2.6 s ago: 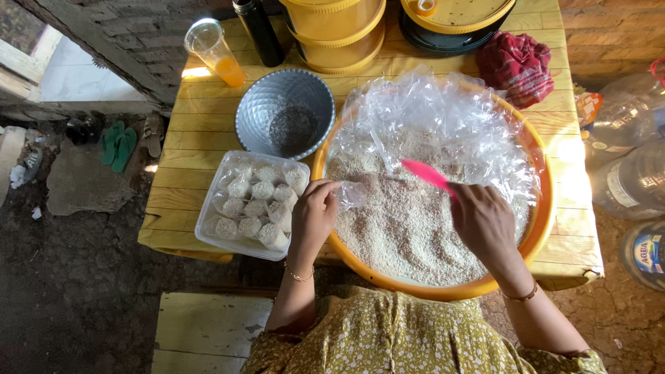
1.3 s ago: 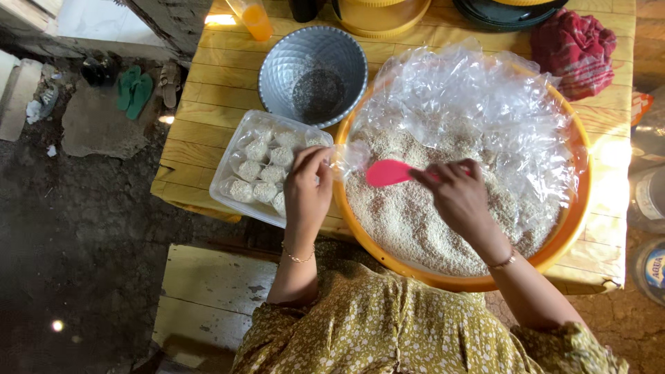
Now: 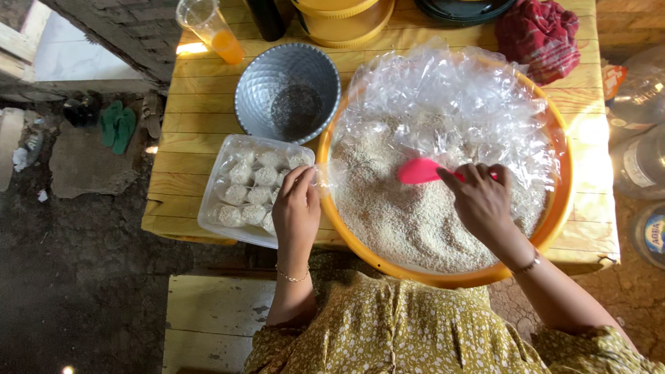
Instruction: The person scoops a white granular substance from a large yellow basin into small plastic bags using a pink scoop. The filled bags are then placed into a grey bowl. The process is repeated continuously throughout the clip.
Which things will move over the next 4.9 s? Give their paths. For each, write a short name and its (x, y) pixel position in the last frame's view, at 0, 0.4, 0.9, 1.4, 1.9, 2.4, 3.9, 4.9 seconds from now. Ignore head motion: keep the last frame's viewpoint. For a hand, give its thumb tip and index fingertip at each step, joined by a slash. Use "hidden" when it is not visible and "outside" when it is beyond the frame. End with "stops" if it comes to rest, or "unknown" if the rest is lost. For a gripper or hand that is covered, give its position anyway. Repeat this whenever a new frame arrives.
pink plastic scoop: (426, 171) (475, 206) (440, 195) (443, 185) (445, 177) (426, 169) (424, 159) (425, 176)
small clear plastic bag: (328, 177) (387, 193) (375, 193) (392, 188) (401, 179) (388, 183) (377, 190) (381, 187)
left hand: (310, 187)/(311, 170) (386, 190)/(392, 180) (365, 188)/(372, 179) (386, 186)/(394, 178) (401, 182)/(405, 172) (391, 184)/(391, 170) (374, 191)/(376, 173) (387, 192)/(383, 171)
right hand: (466, 180)/(439, 170) (514, 215)/(516, 220) (466, 201)/(465, 200) (473, 207)/(471, 196) (480, 202)/(482, 188) (455, 197)/(458, 179) (446, 168)/(447, 170) (458, 194)/(461, 185)

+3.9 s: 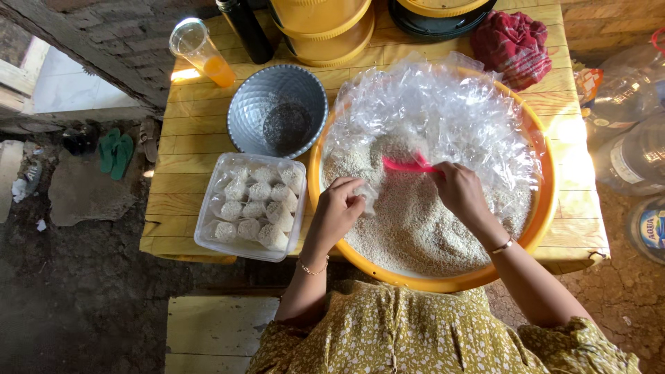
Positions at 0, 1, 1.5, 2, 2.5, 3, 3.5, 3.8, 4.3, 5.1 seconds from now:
pink plastic scoop: (412, 164) (409, 180) (396, 172) (483, 213) (445, 199) (398, 158) (415, 172) (406, 178) (397, 175) (421, 231)
left hand: (364, 197)/(364, 180) (376, 198)/(371, 178) (372, 197)/(367, 182) (372, 200)/(371, 182) (373, 202)/(371, 183) (374, 206)/(371, 185) (378, 202)/(372, 179) (376, 201)/(368, 179) (374, 199)/(364, 180) (363, 202)/(359, 181)
right hand: (433, 172)/(434, 173) (441, 194)/(444, 186) (429, 199)/(429, 186) (512, 216)/(529, 232) (472, 204)/(476, 213) (416, 165)/(417, 167) (446, 191)/(446, 185) (441, 199)/(442, 192) (430, 197)/(432, 187) (451, 227)/(451, 229)

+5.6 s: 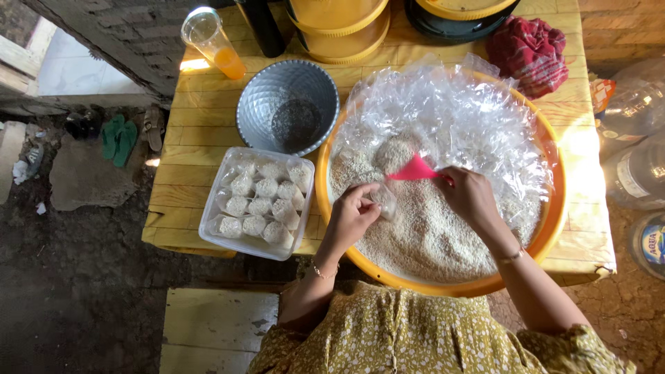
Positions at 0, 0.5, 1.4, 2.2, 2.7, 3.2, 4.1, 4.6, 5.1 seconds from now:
pink plastic scoop: (414, 169) (418, 181) (425, 170) (423, 187) (421, 188) (420, 188) (417, 183) (418, 184) (415, 196)
small clear plastic bag: (382, 199) (382, 196) (381, 199) (357, 225) (338, 215) (286, 110) (284, 69) (293, 93) (293, 93)
left hand: (381, 207)/(379, 186) (386, 207)/(379, 185) (390, 207)/(385, 190) (364, 224)/(368, 220) (351, 214)/(355, 196) (281, 91)/(278, 78) (293, 65)/(285, 61) (365, 91)/(381, 81) (376, 99)/(375, 89)
right hand: (437, 179)/(438, 178) (456, 200)/(456, 191) (459, 190)/(462, 184) (451, 204)/(454, 199) (448, 207)/(453, 199) (448, 208)/(449, 200) (445, 205)/(445, 196) (446, 205)/(445, 196) (446, 211)/(445, 202)

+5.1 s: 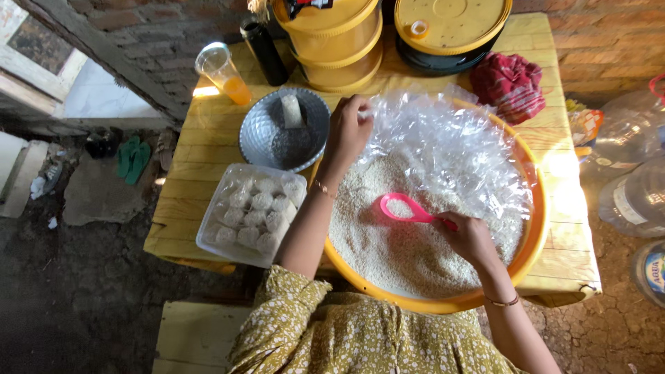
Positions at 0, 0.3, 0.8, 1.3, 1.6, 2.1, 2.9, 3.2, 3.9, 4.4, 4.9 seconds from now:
pink plastic scoop: (407, 210) (386, 255) (410, 211) (403, 187) (427, 192) (445, 206) (428, 199) (425, 191) (400, 163) (383, 174) (455, 196)
small clear plastic bag: (369, 112) (354, 181) (327, 203) (372, 201) (390, 203) (367, 193) (394, 203) (390, 202) (389, 204) (390, 208) (376, 207)
left hand: (369, 118)/(367, 109) (353, 178)/(354, 175) (327, 206)/(329, 200) (371, 210)/(376, 200) (386, 208)/(390, 197) (364, 199)/(367, 187) (392, 210)/(395, 196) (392, 206)/(393, 192) (387, 215)/(387, 199) (383, 225)/(389, 211) (377, 218)/(375, 199)
right hand: (436, 224)/(435, 216) (419, 257)/(416, 254) (437, 217)/(436, 217) (420, 192)/(423, 194) (453, 211)/(455, 208) (479, 229)/(485, 221) (456, 217)/(461, 215) (452, 212)/(458, 208) (410, 201)/(413, 192) (394, 210)/(400, 200) (481, 213)/(475, 206)

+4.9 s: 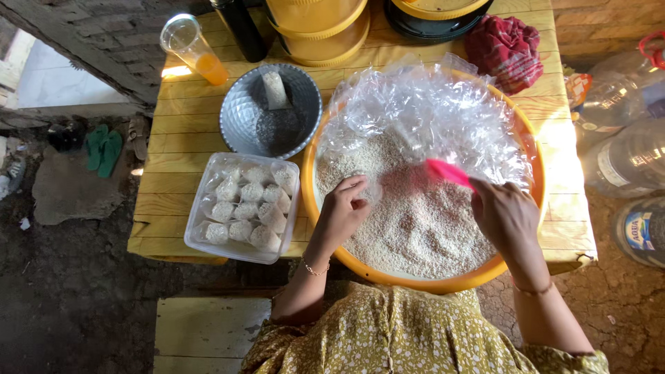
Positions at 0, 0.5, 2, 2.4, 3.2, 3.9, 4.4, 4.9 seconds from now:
pink plastic scoop: (450, 173) (419, 188) (426, 190) (420, 182) (409, 172) (380, 236) (419, 187) (426, 177)
small clear plastic bag: (369, 191) (374, 199) (379, 196) (381, 193) (384, 188) (358, 182) (371, 196) (379, 194)
left hand: (371, 203)/(368, 183) (379, 212)/(378, 188) (372, 196)/(380, 188) (381, 194)/(380, 175) (377, 197)/(378, 177) (353, 190)/(358, 168) (368, 201)/(372, 182) (373, 195)/(381, 184)
right hand: (478, 190)/(471, 183) (449, 203)/(442, 192) (464, 213)/(460, 202) (459, 206)/(457, 196) (441, 201)/(444, 187) (418, 239)/(411, 244) (443, 202)/(444, 198) (459, 205)/(458, 194)

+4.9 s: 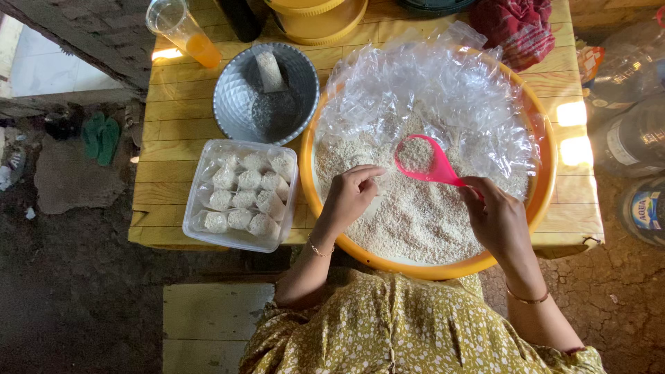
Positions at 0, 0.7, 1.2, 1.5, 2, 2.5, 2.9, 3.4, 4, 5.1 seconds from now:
pink plastic scoop: (428, 163) (426, 169) (417, 166) (416, 166) (411, 164) (408, 163) (445, 160) (518, 216) (546, 181) (445, 79)
right hand: (461, 192)/(461, 180) (460, 195)/(460, 185) (453, 192)/(455, 184) (449, 183)/(456, 184) (439, 177)/(456, 181) (437, 178)/(453, 182) (478, 180)/(491, 182) (548, 224)/(557, 242) (583, 202)/(592, 202) (450, 137)/(468, 132)

